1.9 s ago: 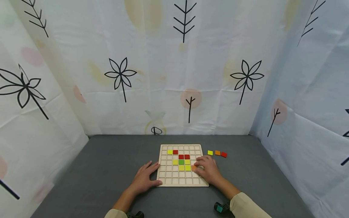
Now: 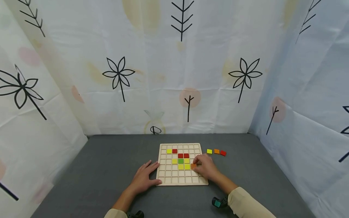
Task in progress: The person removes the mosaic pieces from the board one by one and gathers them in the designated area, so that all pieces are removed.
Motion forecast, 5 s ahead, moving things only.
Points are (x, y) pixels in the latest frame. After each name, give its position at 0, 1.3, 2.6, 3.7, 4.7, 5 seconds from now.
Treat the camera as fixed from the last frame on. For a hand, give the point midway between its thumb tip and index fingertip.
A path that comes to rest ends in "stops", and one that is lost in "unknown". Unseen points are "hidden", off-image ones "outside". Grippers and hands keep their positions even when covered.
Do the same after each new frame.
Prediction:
orange square tile: (194, 166) (199, 157) (209, 156) (209, 157) hidden hidden
right hand: (193, 168) (197, 159) (208, 159) (208, 158) (196, 153) (191, 154)

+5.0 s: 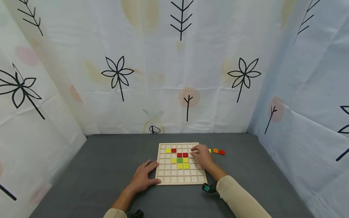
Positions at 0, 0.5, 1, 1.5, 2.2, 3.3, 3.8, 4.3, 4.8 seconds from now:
red square tile: (185, 155) (185, 155) (185, 155) (185, 155) (186, 155) (186, 155) (193, 153) (203, 153) (211, 155)
right hand: (190, 153) (186, 155) (185, 155) (185, 156) (185, 156) (187, 155) (193, 153) (203, 153) (213, 155)

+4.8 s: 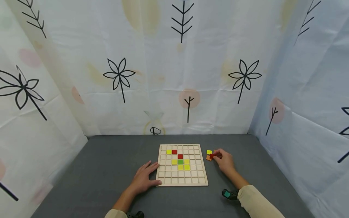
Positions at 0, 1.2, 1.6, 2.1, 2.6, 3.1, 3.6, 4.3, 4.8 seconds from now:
right hand: (214, 156) (217, 158) (213, 156) (202, 155) (193, 159) (187, 161) stops

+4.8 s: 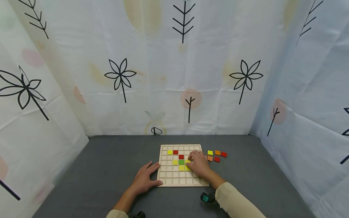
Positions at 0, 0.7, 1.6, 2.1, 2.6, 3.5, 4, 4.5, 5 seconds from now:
yellow square tile: (188, 162) (188, 162) (193, 159) (202, 156) (210, 155) (220, 159) (223, 161) stops
right hand: (186, 163) (186, 162) (191, 159) (200, 156) (208, 154) (219, 158) (223, 162) stops

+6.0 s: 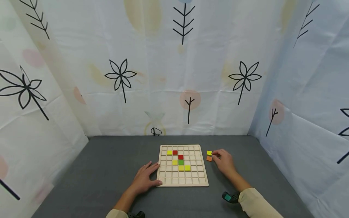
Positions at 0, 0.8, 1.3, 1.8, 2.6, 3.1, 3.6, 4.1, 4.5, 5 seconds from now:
right hand: (212, 156) (200, 155) (193, 160) (189, 163) (187, 169) stops

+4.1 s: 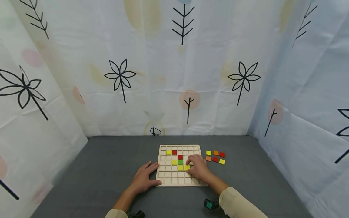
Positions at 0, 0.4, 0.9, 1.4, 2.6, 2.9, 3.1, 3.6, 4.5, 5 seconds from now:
yellow-green square tile: (187, 168) (187, 167) (187, 167) (190, 163) (205, 159) (207, 162) (209, 164) (210, 164) (210, 165) hidden
right hand: (186, 169) (186, 169) (186, 169) (189, 165) (205, 160) (206, 162) (208, 164) (210, 165) (209, 165) (204, 162)

